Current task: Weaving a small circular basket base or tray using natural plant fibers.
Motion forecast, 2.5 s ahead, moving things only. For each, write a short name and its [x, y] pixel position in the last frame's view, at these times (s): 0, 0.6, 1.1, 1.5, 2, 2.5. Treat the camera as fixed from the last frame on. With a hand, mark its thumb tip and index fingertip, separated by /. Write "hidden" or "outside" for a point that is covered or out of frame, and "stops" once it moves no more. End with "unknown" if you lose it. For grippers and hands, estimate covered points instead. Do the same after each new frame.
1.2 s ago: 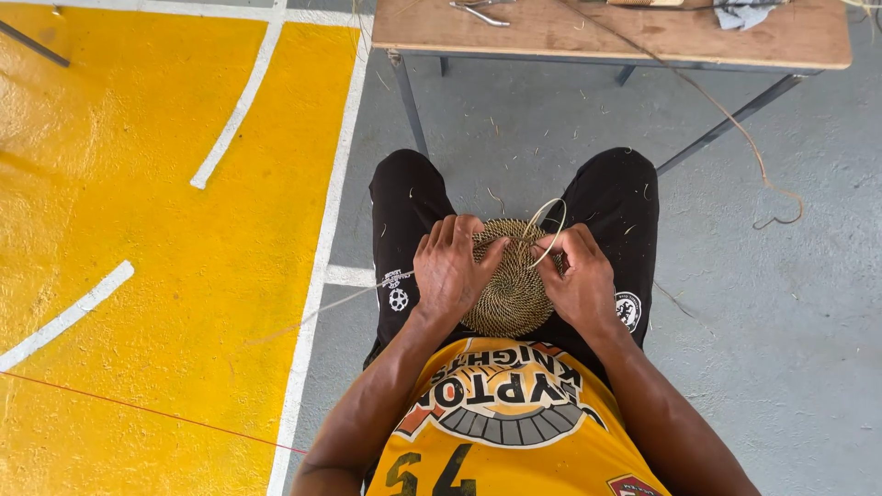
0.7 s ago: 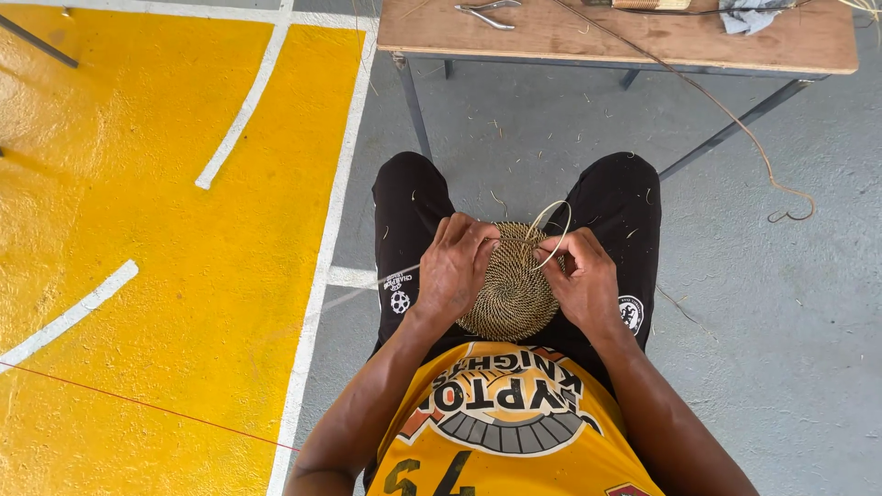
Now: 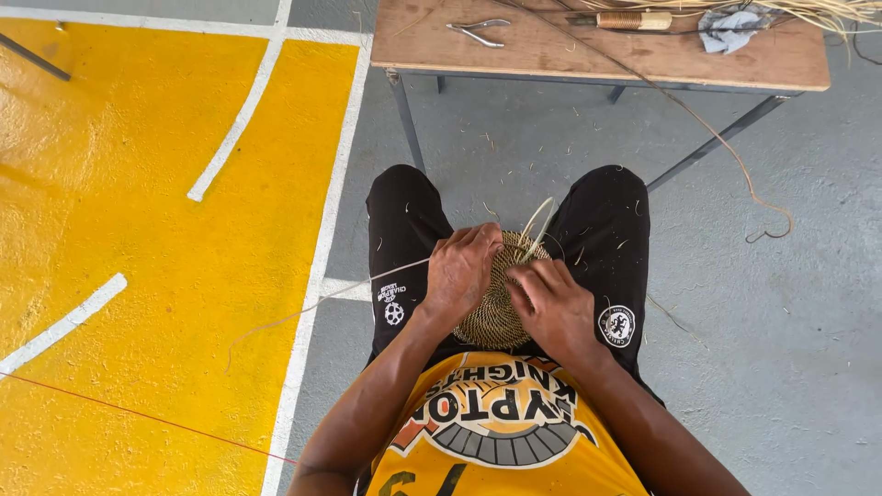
pale weaving fiber strand: [547, 203] [539, 209] [495, 283] [496, 276] [541, 245] [540, 246]
right hand: [514, 277]/[517, 271] [509, 277]/[513, 269] [478, 346]/[477, 341] [520, 240]/[518, 225] [519, 221]/[520, 215] [518, 224]/[518, 219]

